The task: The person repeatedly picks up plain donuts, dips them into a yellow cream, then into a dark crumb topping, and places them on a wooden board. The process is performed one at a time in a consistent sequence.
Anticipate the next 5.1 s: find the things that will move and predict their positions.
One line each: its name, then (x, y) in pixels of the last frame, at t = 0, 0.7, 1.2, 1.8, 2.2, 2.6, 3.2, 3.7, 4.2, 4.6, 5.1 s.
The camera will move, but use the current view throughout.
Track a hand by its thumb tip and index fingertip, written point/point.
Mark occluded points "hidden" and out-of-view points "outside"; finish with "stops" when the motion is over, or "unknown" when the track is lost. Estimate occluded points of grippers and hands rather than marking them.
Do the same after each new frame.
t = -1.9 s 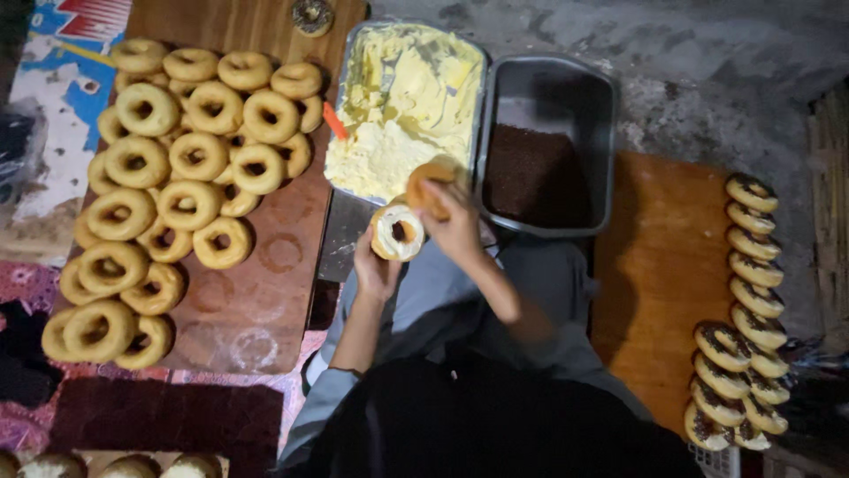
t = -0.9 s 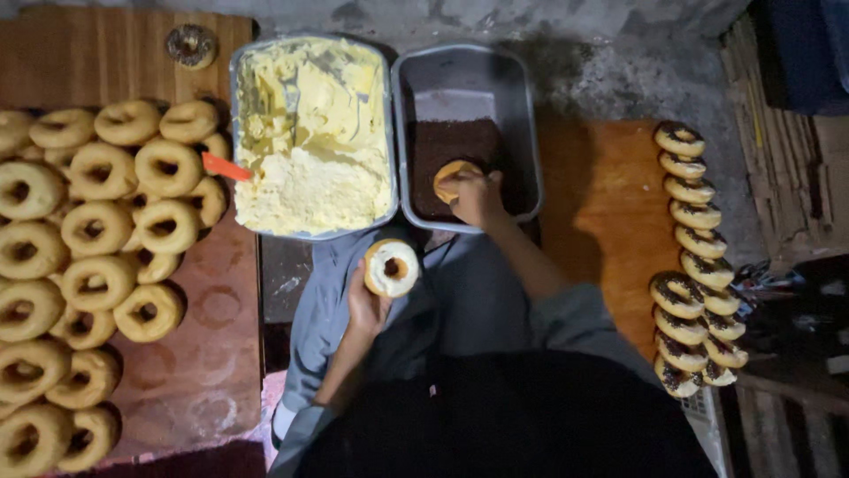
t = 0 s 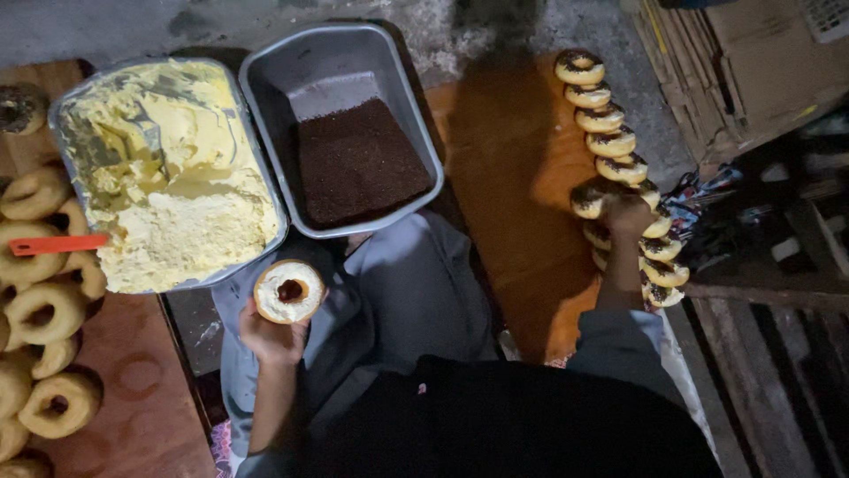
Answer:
ring donut: (596, 199) (570, 221) stops
ring donut: (289, 292) (366, 188) (363, 180) (570, 190) (587, 181) hidden hidden hidden (564, 192) stops
ring donut: outside outside outside outside outside outside outside outside (190, 327) (189, 243) (178, 279)
ring donut: outside outside outside outside outside outside outside (26, 425) (204, 329) (207, 320) (209, 311)
left hand: (250, 299)/(278, 268) (286, 284)/(307, 274) (270, 296)/(290, 277) (256, 299)/(285, 279) (256, 295)/(282, 276) (127, 418)/(143, 409) outside outside (167, 336)/(176, 326) (144, 337)/(175, 312) (165, 342)/(187, 311)
right hand: (614, 200)/(620, 206) (382, 175)/(372, 170) (366, 175)/(363, 163) (592, 200)/(595, 181) (600, 171)/(614, 165) (519, 161)/(525, 158) (427, 205)/(436, 208) (319, 245)/(312, 236) (211, 359)/(187, 341) (191, 273)/(166, 256) (202, 311)/(173, 299)

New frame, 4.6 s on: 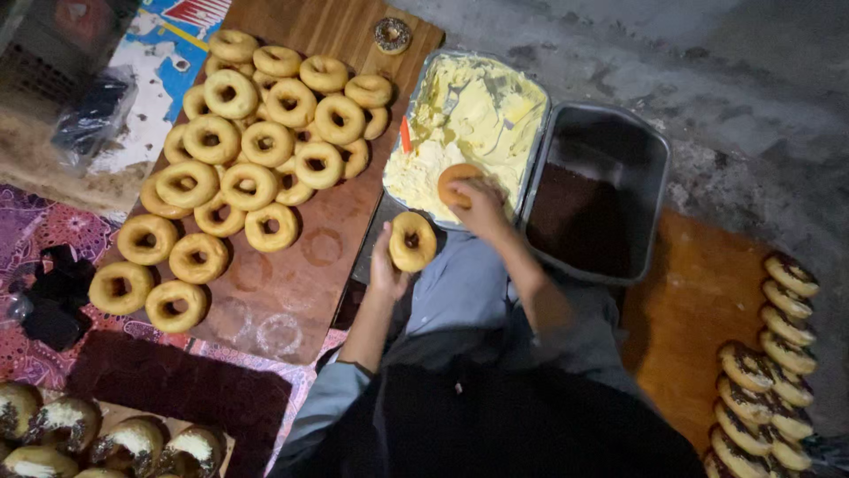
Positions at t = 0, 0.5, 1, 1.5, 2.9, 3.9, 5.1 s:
ring donut: (460, 186) (442, 204) (425, 243) (508, 217) (786, 348) (745, 336) (745, 336)
ring donut: (411, 242) (414, 238) (415, 238) (476, 253) (531, 256) (610, 223) (768, 315)
left hand: (384, 222)/(409, 221) (386, 235)/(411, 226) (391, 231)/(420, 222) (430, 236)/(458, 229) (446, 240)/(473, 237) (485, 256)/(502, 258) (315, 260)/(338, 259)
right hand: (447, 206)/(445, 184) (434, 235)/(430, 214) (440, 266)/(432, 242) (484, 239)/(495, 212) (792, 362)/(812, 362) (587, 227)/(589, 214) (797, 307)/(798, 305)

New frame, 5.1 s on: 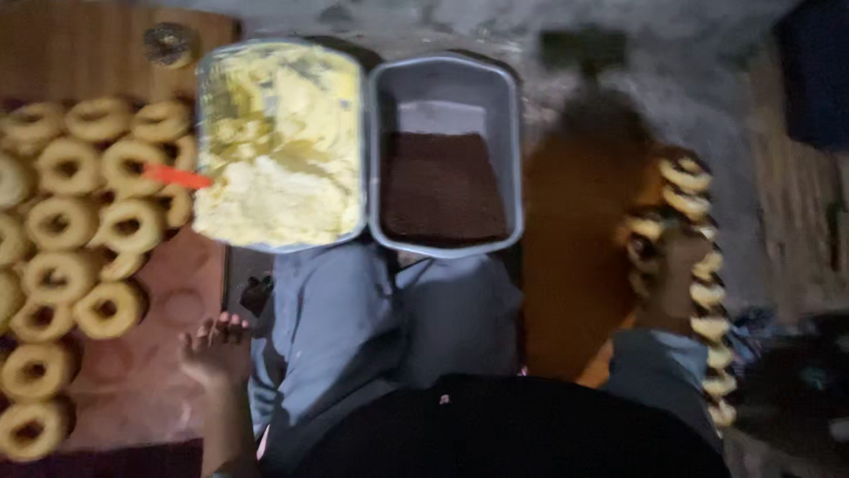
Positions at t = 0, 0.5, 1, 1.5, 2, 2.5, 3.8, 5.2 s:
ring donut: outside outside outside (166, 331) (250, 260) (272, 225) (297, 276) (669, 201)
ring donut: (32, 432) (32, 432) outside (209, 351) (260, 294) (269, 284) (299, 266) (331, 275)
left hand: (180, 335)/(209, 322) (51, 399)/(54, 435) outside (209, 352)/(177, 334) (226, 284)/(256, 272) (244, 287)/(268, 265) (269, 260)/(304, 244) (287, 270)/(324, 252)
right hand: (681, 203)/(682, 200) (582, 222)/(583, 217) (529, 237)/(532, 229) (310, 308)/(302, 273) (297, 271)/(276, 252) (297, 246)/(278, 230) (333, 300)/(312, 272) (679, 196)/(694, 187)

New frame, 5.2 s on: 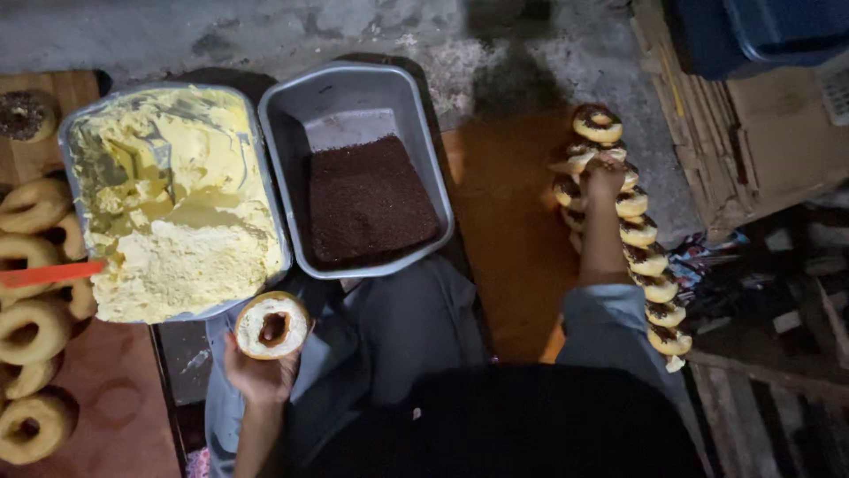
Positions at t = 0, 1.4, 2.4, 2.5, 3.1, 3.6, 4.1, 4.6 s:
ring donut: (584, 162) (553, 166) stops
ring donut: (272, 327) (393, 220) (554, 144) (552, 141) (546, 135) stops
left hand: (221, 336)/(259, 304) (275, 314)/(293, 301) (246, 322)/(277, 299) (246, 319)/(278, 298) (251, 314)/(283, 294) (247, 323)/(276, 313) outside outside
right hand: (592, 154)/(602, 142) (390, 218)/(384, 203) (578, 130)/(587, 131) (574, 136)/(589, 128) (543, 175)/(587, 141) (431, 249)/(438, 236) (318, 320)/(313, 306) (294, 349)/(290, 335)

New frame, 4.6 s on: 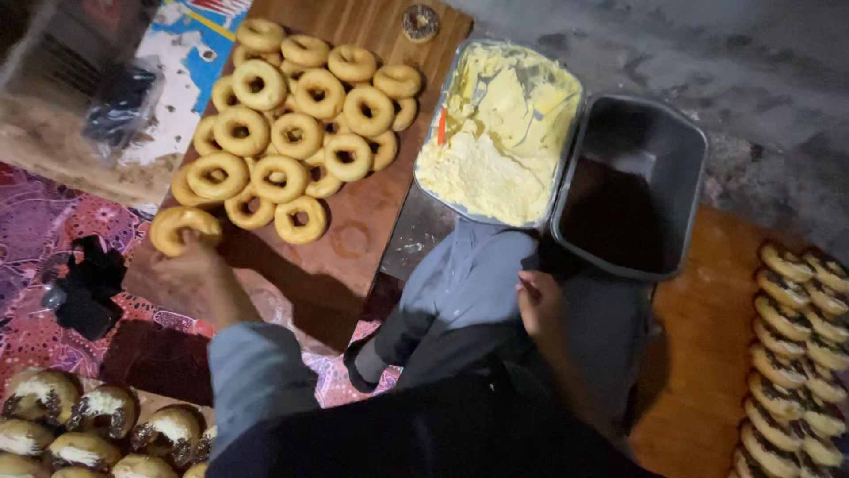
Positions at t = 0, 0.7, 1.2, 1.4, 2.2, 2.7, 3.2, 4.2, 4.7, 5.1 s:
ring donut: (172, 231) (448, 255) (481, 194) (446, 224) (491, 226) (566, 233) (598, 224) outside outside outside
ring donut: (195, 230) (406, 267) (430, 238) (427, 238) (459, 240) (505, 248) (517, 270) (499, 260) (541, 287) (628, 225)
left hand: (210, 233)/(169, 254) (408, 265)/(402, 251) (403, 224)/(425, 223) (410, 225)/(433, 221) (440, 222)/(467, 216) (485, 227)/(511, 225) (499, 247)/(523, 245) (491, 245)/(513, 240) (540, 261)/(564, 274) (526, 252)/(542, 258)
right hand: (520, 289)/(522, 278) (441, 251)/(446, 229) (464, 221)/(463, 198) (457, 241)/(453, 219) (485, 250)/(487, 225) (541, 264)/(558, 231) (597, 227)/(602, 209) outside (685, 343)/(683, 323) (633, 218)/(635, 209)

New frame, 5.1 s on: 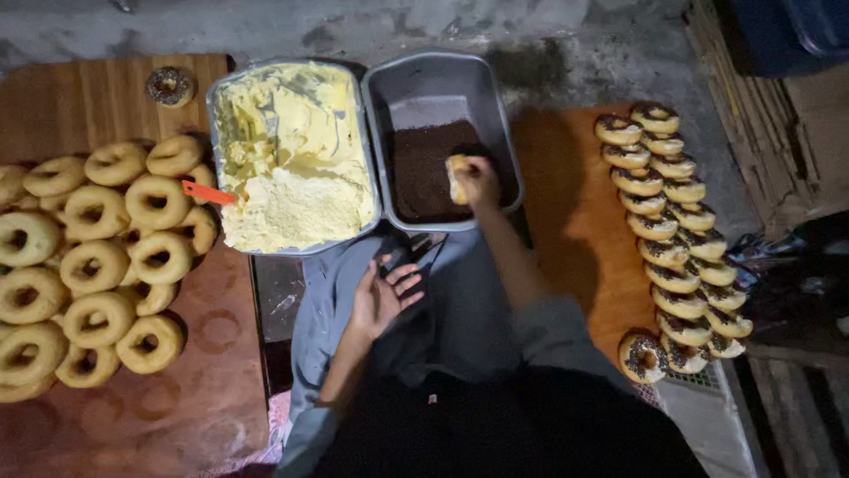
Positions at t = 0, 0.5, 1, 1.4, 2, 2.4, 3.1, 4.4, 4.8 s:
ring donut: (460, 179) (467, 197) (639, 326) (641, 331) (633, 325) stops
ring donut: (98, 319) (98, 319) (98, 319) (98, 319) (98, 319) (98, 319) (233, 294) (282, 242) (289, 256)
ring donut: (150, 344) (150, 344) (150, 344) (150, 344) (150, 344) (139, 349) (265, 312) (285, 287) (296, 284)
left hand: (370, 263)/(389, 259) (371, 264)/(389, 257) (367, 263)/(389, 257) (371, 267)/(392, 261) (211, 315)/(215, 316) (129, 343)/(108, 379) (245, 315)/(215, 298) (250, 296)/(269, 270) (267, 289)/(279, 275)
right hand: (452, 175)/(451, 165) (489, 182)/(474, 179) (667, 332)/(674, 325) (662, 345)/(672, 337) (522, 293)/(537, 279) (473, 278)/(476, 263) (335, 312)/(334, 273) (294, 274)/(275, 255) (287, 283)/(281, 260)

